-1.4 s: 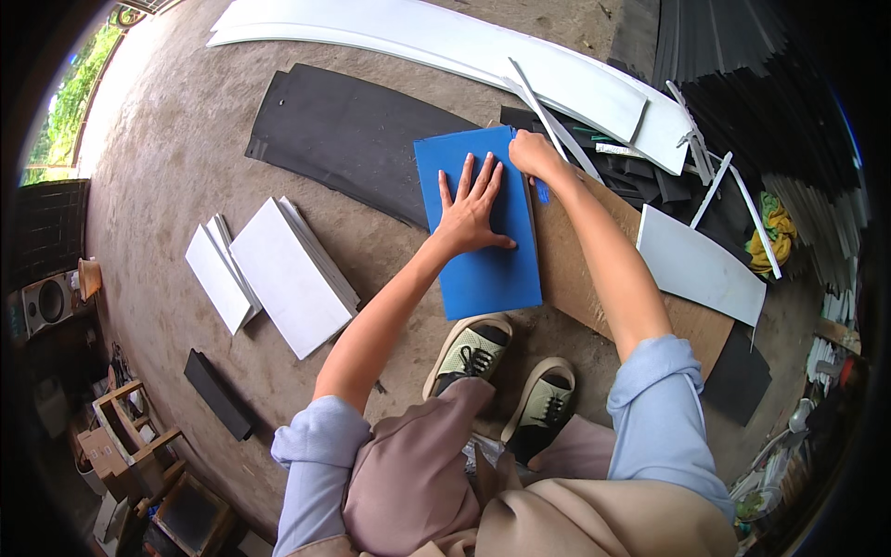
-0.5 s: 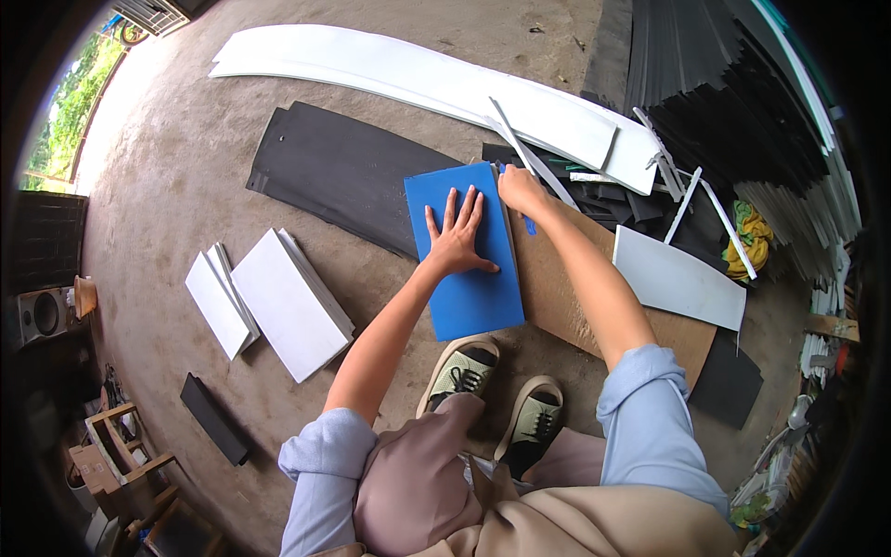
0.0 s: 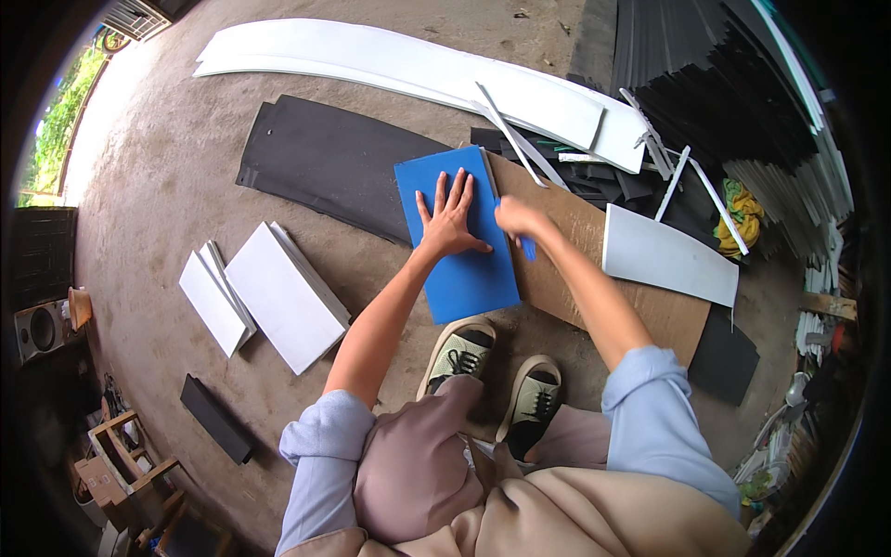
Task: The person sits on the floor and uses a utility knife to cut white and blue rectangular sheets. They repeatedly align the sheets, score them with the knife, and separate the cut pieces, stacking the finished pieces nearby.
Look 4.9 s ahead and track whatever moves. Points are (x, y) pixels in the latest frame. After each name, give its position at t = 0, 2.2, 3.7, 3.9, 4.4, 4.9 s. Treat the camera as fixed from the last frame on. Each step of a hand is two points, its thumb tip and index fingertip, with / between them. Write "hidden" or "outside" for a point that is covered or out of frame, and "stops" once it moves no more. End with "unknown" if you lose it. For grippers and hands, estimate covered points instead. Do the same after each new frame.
blue rectangular template board: (458, 234) (455, 234) (397, 220) stops
blue utility knife: (515, 228) (525, 231) (612, 296) (624, 307) (634, 312) (641, 282)
white rectangular foam sheet: hidden hidden (542, 254) (543, 253) (540, 267) (546, 272)
left hand: (485, 254)/(469, 177) (491, 230)/(457, 173) (563, 202)/(568, 169) (565, 198)/(573, 169) (605, 222)/(609, 190) (607, 220)/(614, 196)
right hand: (499, 214)/(506, 230) (505, 220)/(514, 216) (635, 280)/(625, 274) (635, 294)/(627, 284) (641, 302)/(623, 299) (639, 294)/(640, 289)

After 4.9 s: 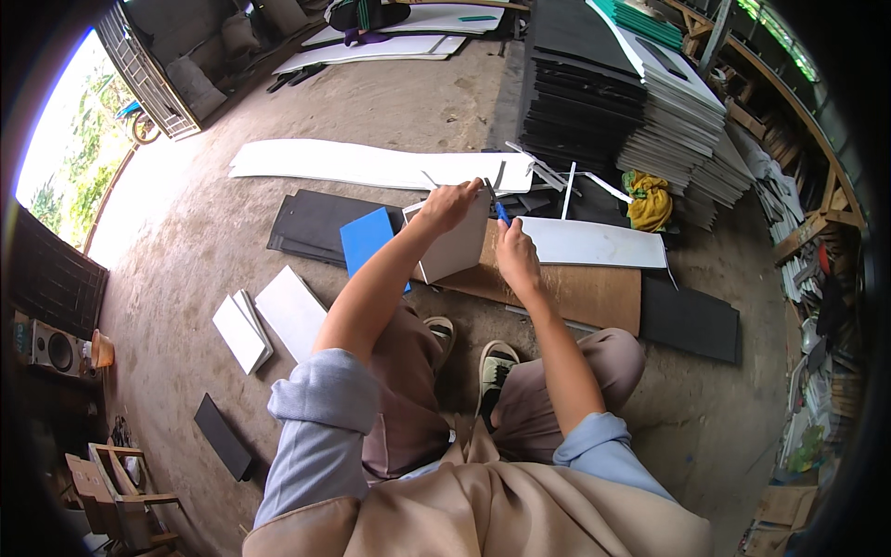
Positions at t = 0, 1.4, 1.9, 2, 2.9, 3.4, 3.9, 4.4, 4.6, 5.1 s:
blue utility knife: (504, 219) (499, 229) (496, 232) (497, 232) (488, 290) (494, 275) (491, 276) (495, 266) (491, 265) (487, 270)
left hand: (474, 196)/(475, 184) (475, 218)/(479, 195) (479, 221)/(482, 200) (483, 220)/(483, 199) (489, 223)/(484, 202) (488, 214)/(491, 199) (490, 211)/(481, 204) (492, 208)/(481, 200) (490, 207)/(479, 200) (494, 213)/(483, 204)
right hand: (500, 221)/(513, 229) (495, 243)/(506, 250) (495, 246)/(501, 253) (496, 241)/(503, 248) (486, 298)/(493, 306) (491, 286)/(500, 290) (489, 287)/(496, 295) (492, 276)/(499, 284) (489, 275)/(498, 283) (484, 274)/(492, 283)

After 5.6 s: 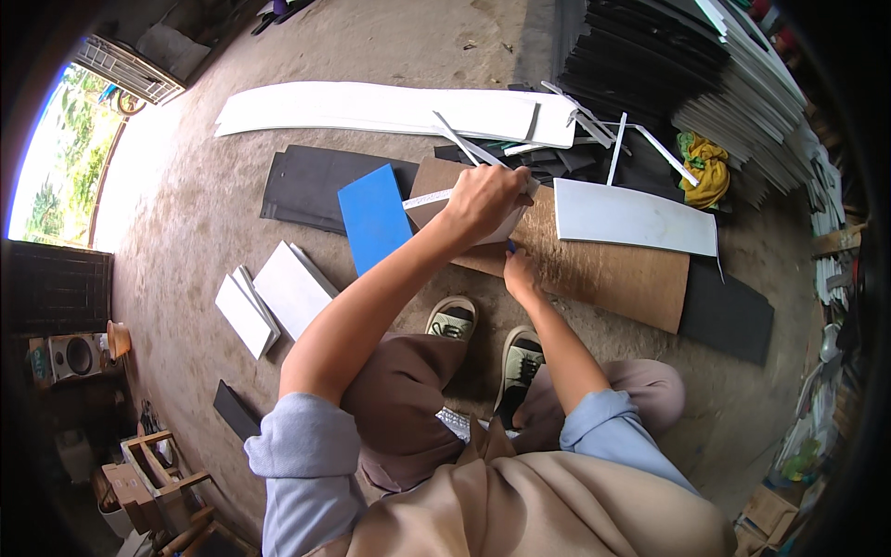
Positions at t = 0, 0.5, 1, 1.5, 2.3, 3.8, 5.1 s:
blue utility knife: (512, 248) (523, 253) (539, 237) (547, 243) (547, 243) (555, 234) (638, 213)
white rectangular foam sheet: (466, 219) (467, 211) (406, 197) (422, 75) (298, 289) (301, 295) (301, 295)
long white foam sheet: (636, 217) (636, 217) (636, 217) (636, 217) (636, 217) (636, 217) (531, 181)
left hand: (527, 201)/(513, 185) (485, 162)/(472, 156) (350, 157)/(346, 151) (351, 142)/(341, 130) (309, 331)/(302, 323) (483, 250)/(485, 237) (428, 184)/(433, 181)
right hand: (507, 250)/(517, 259) (519, 256)/(529, 259) (529, 224)/(550, 214) (552, 137)/(529, 137) (353, 299)/(353, 285) (548, 255)/(570, 229) (638, 224)/(639, 212)

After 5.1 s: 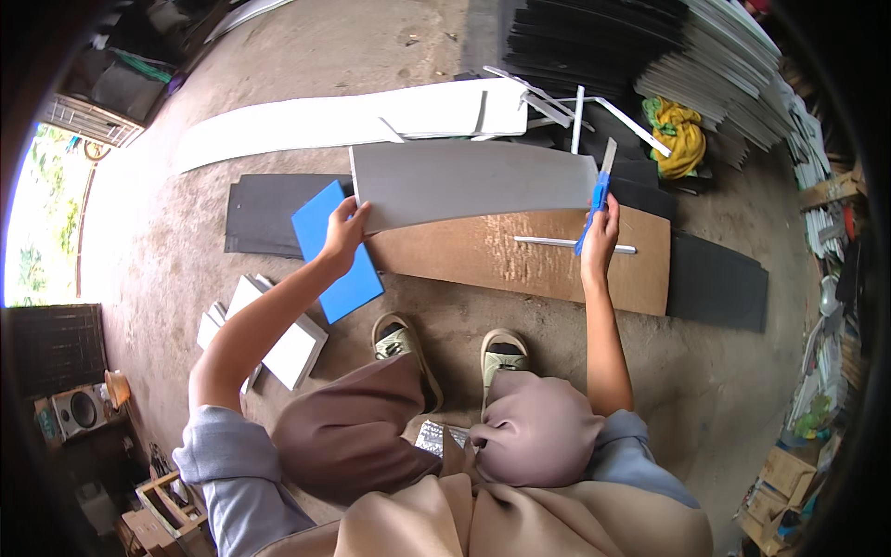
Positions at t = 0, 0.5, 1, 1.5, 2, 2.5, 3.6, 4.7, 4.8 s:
blue rectangular template board: (334, 253) (334, 253) (332, 239) (457, 210) (463, 205) (453, 223) (421, 227) (412, 229) (409, 227)
blue utility knife: (599, 195) (482, 207) (470, 208) (550, 186) (551, 187) (538, 188) (511, 197) (504, 189) (509, 190)
long white foam sheet: (473, 181) (487, 212) (479, 211) (485, 227) (485, 227) (485, 227) (459, 226) (458, 219) (454, 218)
left hand: (367, 203)/(373, 197) (384, 254)/(356, 239) (325, 280)/(312, 281) (395, 191)/(394, 190) (393, 212)/(386, 192) (387, 243)/(378, 222) (356, 240)/(348, 235) (354, 242)/(337, 225) (363, 238)/(343, 217)
right hand: (601, 207)/(602, 192) (490, 222)/(490, 199) (471, 227)/(479, 200) (537, 190)/(546, 197) (534, 205)/(551, 196) (527, 212)/(540, 199) (497, 216)/(507, 207) (500, 200)/(499, 202) (507, 200)/(504, 203)

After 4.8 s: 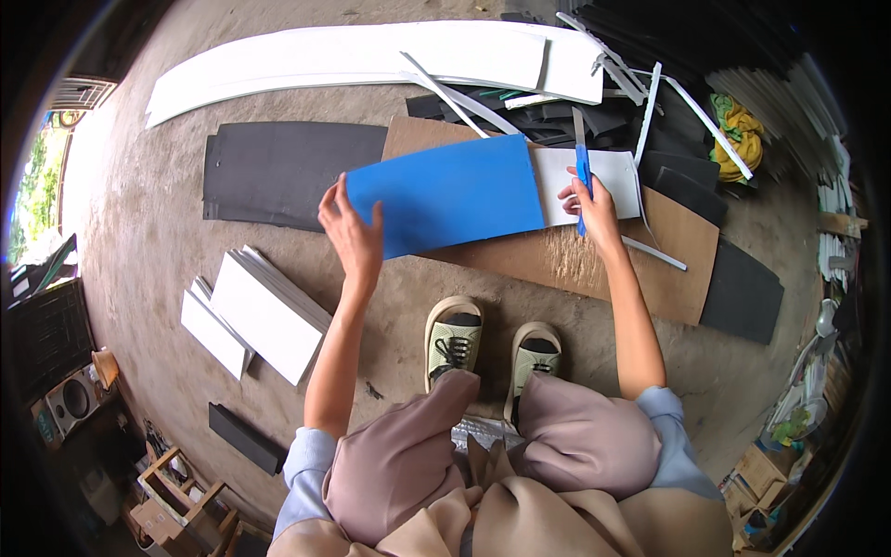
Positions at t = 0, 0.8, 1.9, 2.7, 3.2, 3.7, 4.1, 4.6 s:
blue utility knife: (582, 170) (568, 189) (545, 196) (546, 185) (548, 240) (543, 187) (554, 256) (545, 187)
left hand: (386, 204)/(360, 176) (522, 238)/(509, 167) (522, 234)/(513, 161) stops
right hand: (573, 179)/(567, 180) (566, 184)/(566, 219) (535, 167)/(540, 169) (537, 167)/(544, 170) (545, 238)/(549, 237) (534, 162)/(538, 167) (548, 264)/(551, 262) (533, 163)/(536, 168)

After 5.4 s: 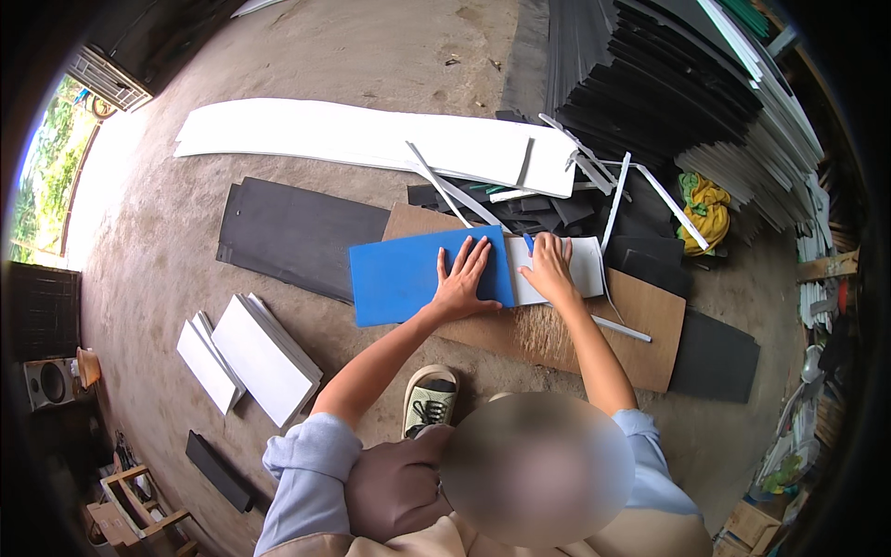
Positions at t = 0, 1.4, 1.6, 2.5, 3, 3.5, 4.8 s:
blue utility knife: (529, 245) (669, 273) (658, 265) (555, 308) (518, 302) (511, 307) (502, 312)
long white foam sheet: (491, 273) (555, 330) (484, 317) (466, 305) stops
left hand: (495, 309)/(484, 246) (530, 288)/(537, 225) (496, 279)/(500, 247) (472, 280)/(482, 265) (492, 278)/(488, 267) (497, 277)/(487, 275) (478, 299)/(487, 281)
right hand: (520, 268)/(537, 247) (639, 282)/(673, 253) (635, 256)/(647, 250) (548, 308)/(541, 309) (518, 317)/(530, 309) (504, 316)/(518, 306) (501, 322)/(509, 321)

